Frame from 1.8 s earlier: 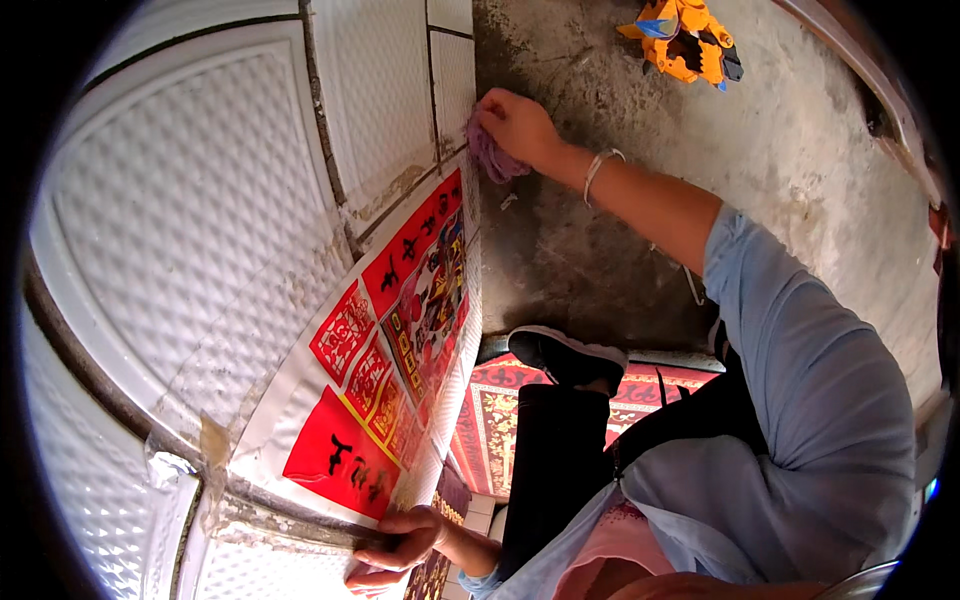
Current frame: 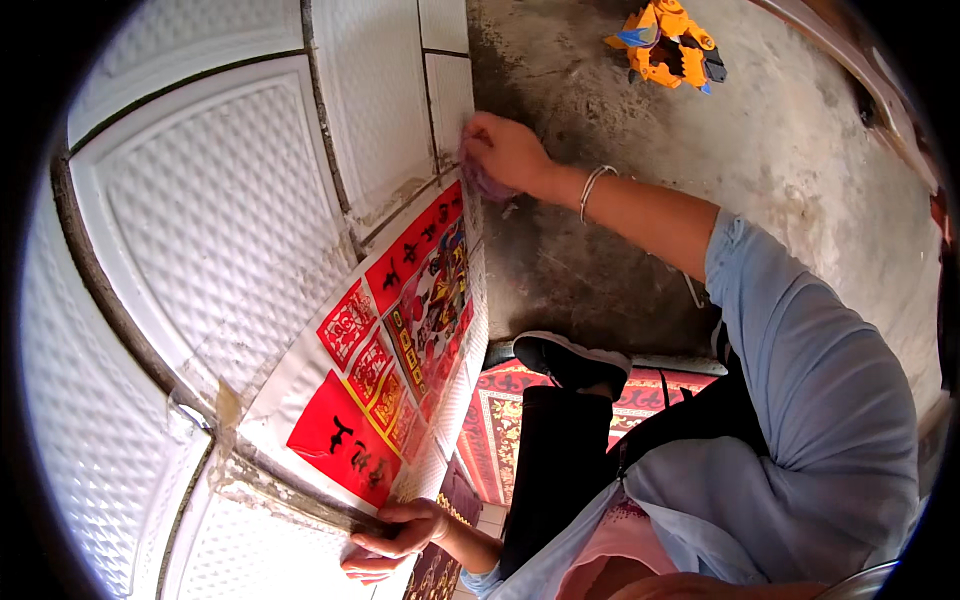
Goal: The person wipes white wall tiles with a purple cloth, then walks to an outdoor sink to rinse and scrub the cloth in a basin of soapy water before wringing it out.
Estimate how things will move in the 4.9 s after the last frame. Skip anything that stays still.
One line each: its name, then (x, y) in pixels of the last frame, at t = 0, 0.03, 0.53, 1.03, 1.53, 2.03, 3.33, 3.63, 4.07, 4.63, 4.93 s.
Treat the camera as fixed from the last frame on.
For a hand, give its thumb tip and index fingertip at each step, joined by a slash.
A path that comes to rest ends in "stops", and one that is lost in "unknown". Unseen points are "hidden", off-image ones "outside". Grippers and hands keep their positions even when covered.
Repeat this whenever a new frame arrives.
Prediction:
purple cloth: (483, 172) (479, 176) (602, 281) (509, 133) hidden hidden hidden hidden (720, 341) (811, 553) outside
left hand: (375, 511)/(346, 534) (375, 512)/(346, 534) (591, 320)/(556, 262) (509, 168)/(534, 131) (494, 155)/(486, 142) (479, 113)/(473, 104) (658, 261)/(671, 219) (881, 287)/(885, 267) unknown
right hand: (464, 140)/(469, 134) (462, 148)/(466, 142) (581, 245)/(575, 242) (738, 217)/(719, 220) (750, 247)/(738, 257) (763, 254)/(750, 266) (734, 446)/(741, 419) (708, 402)/(715, 384) (757, 290)/(749, 273) (831, 540)/(833, 536) outside

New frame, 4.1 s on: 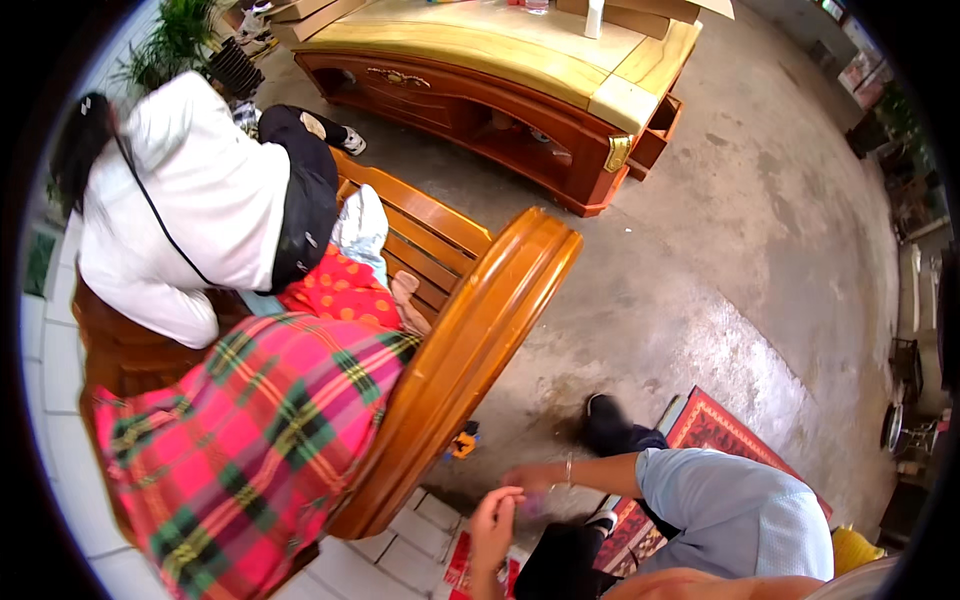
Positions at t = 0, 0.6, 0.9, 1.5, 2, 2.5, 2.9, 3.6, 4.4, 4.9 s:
purple cloth: (531, 502) (761, 429) (800, 506) (763, 585) outside hidden (862, 560) outside hidden hidden
left hand: (510, 496)/(516, 489) (853, 465)/(841, 446) unknown
right hand: (519, 484)/(518, 480) (765, 401)/(761, 401) (812, 478)/(806, 478) (835, 556)/(831, 551) outside unknown

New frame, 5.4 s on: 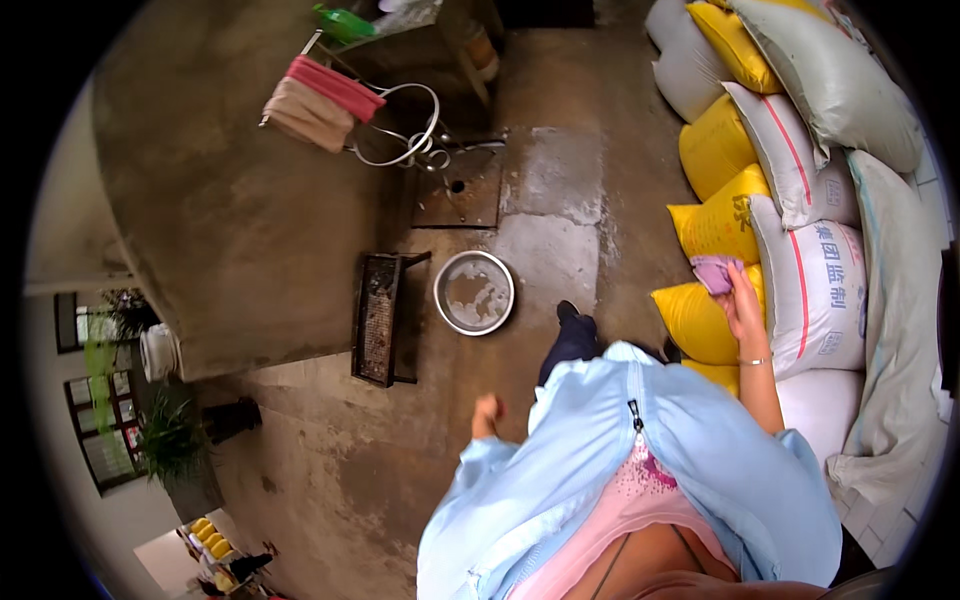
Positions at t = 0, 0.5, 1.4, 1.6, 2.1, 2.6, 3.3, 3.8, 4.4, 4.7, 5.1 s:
purple cloth: (714, 273) (739, 131) outside outside outside outside outside (414, 0) (423, 15) stops
left hand: (499, 383)/(507, 393) (484, 154)/(489, 156) (434, 75)/(433, 75) (418, 27)/(417, 25) outside (440, 12)/(442, 14) (433, 10)/(433, 12) (421, 12)/(426, 12) (444, 20)/(442, 20) (436, 21)/(431, 24) (411, 28)/(411, 30)
right hand: (738, 267)/(729, 264) (756, 116)/(752, 119) outside outside outside outside/(461, 1) outside outside (440, 4)/(441, 7) (447, 2)/(443, 6) outside

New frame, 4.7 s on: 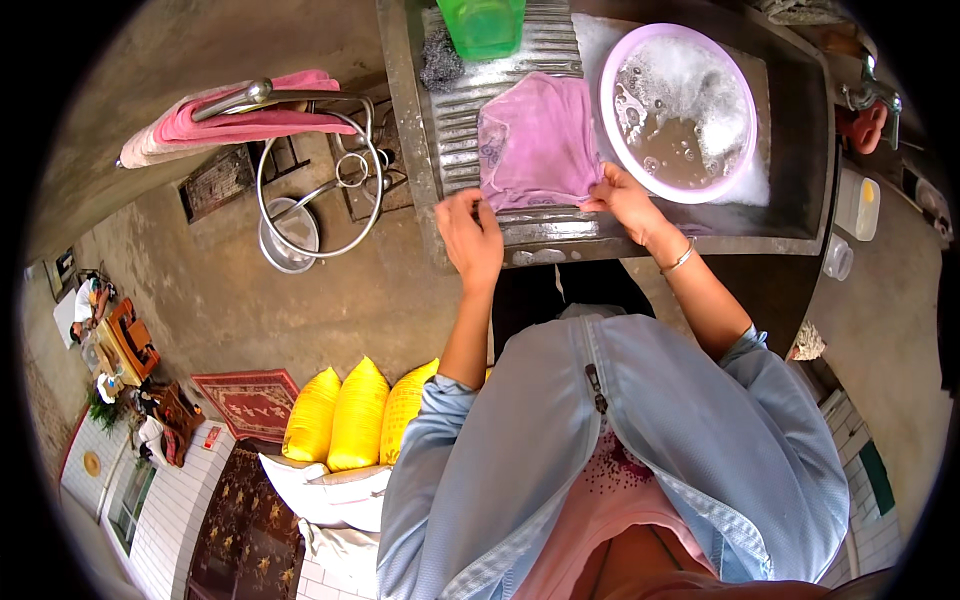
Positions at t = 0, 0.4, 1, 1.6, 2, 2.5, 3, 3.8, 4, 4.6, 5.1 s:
purple cloth: (538, 141) (545, 157) (547, 145) (546, 147) (546, 147) (546, 147) (557, 132) (549, 137) (524, 114) (544, 162) (522, 154)
left hand: (488, 203)/(479, 192) (474, 139)/(472, 138) (474, 119)/(479, 107) outside outside (446, 17)/outside (553, 148)/(536, 108) (521, 154)/(519, 138) (482, 99)/(479, 90) (551, 155)/(538, 144) (520, 88)/(502, 88)
right hand: (590, 186)/(582, 176) (584, 214)/(586, 220) (579, 223)/(585, 227) outside outside outside (558, 150)/(580, 110) (557, 161)/(567, 123) (562, 149)/(576, 140) (533, 171)/(539, 131) (526, 172)/(532, 130)

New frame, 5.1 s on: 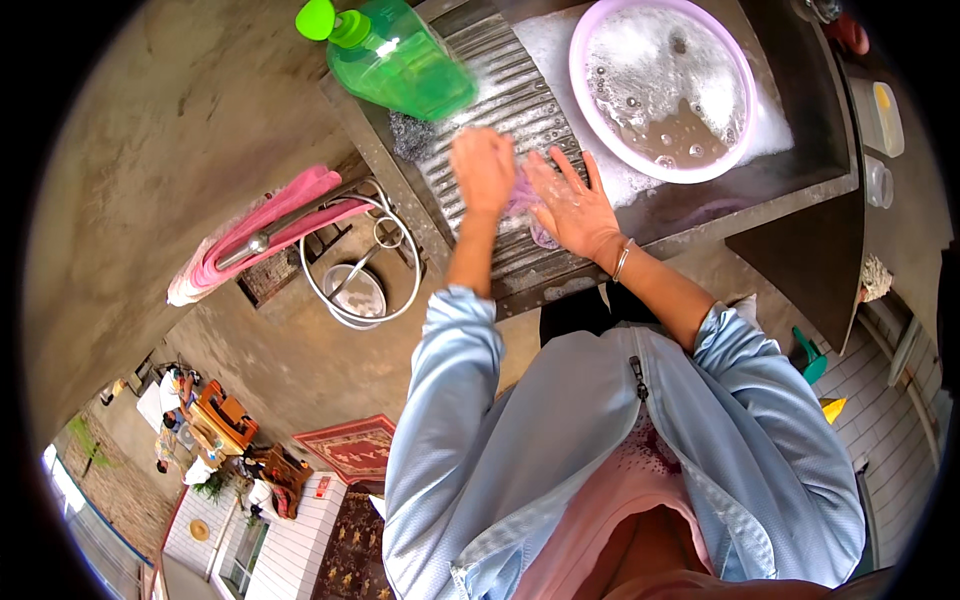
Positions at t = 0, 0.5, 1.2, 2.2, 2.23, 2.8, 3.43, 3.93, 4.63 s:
purple cloth: (523, 195) (516, 186) hidden (524, 185) (515, 181) (528, 202) (540, 224) (521, 180) (551, 202)
left hand: (504, 125)/(487, 131) (509, 140)/(501, 154) (549, 177)/(531, 184) (497, 124)/(486, 144) (495, 121)/(486, 142) (549, 178)/(537, 178) (527, 167)/(520, 165) (501, 136)/(499, 145) (540, 159)/(517, 131)

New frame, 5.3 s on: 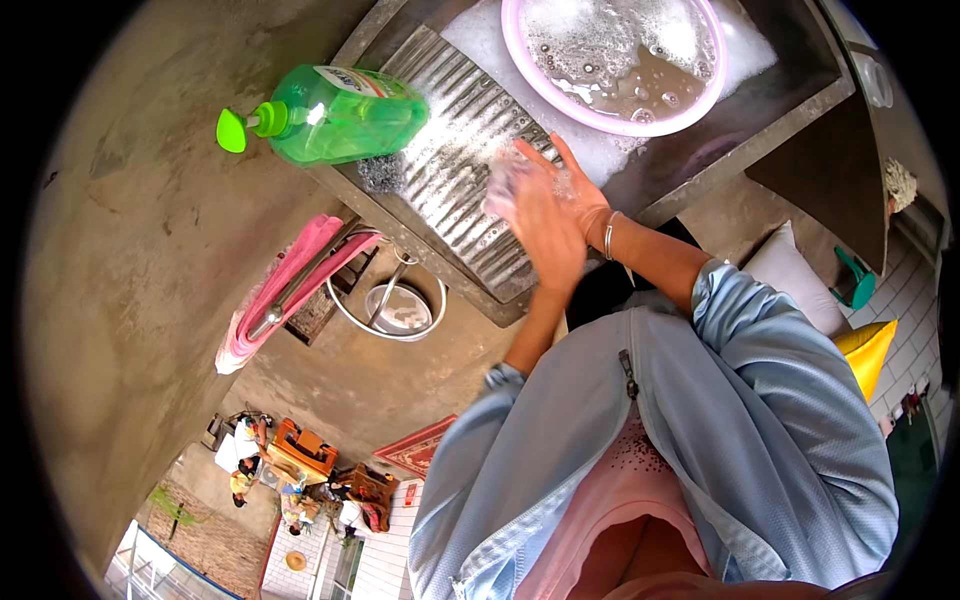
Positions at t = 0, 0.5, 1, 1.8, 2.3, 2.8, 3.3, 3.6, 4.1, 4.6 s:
purple cloth: (510, 183) (501, 193) (515, 178) (420, 142) (523, 175) (521, 153) (530, 152) (527, 147) (478, 151) (460, 152)
left hand: (559, 191)/(529, 161) (475, 157)/(458, 158) (544, 166)/(538, 174) (452, 174)/(460, 199) (509, 149)/(494, 147) (495, 130)/(483, 139) (514, 166)/(498, 147) (522, 155)/(497, 124) (468, 190)/(434, 174) (480, 184)/(436, 169)
right hand: (529, 204)/(512, 169) (516, 202)/(501, 162) (524, 205)/(507, 167) (576, 155)/(581, 121) (527, 192)/(543, 125) (538, 158)/(530, 145) (619, 57)/(617, 54) (589, 67)/(569, 76) (493, 151)/(474, 123) (485, 150)/(451, 130)

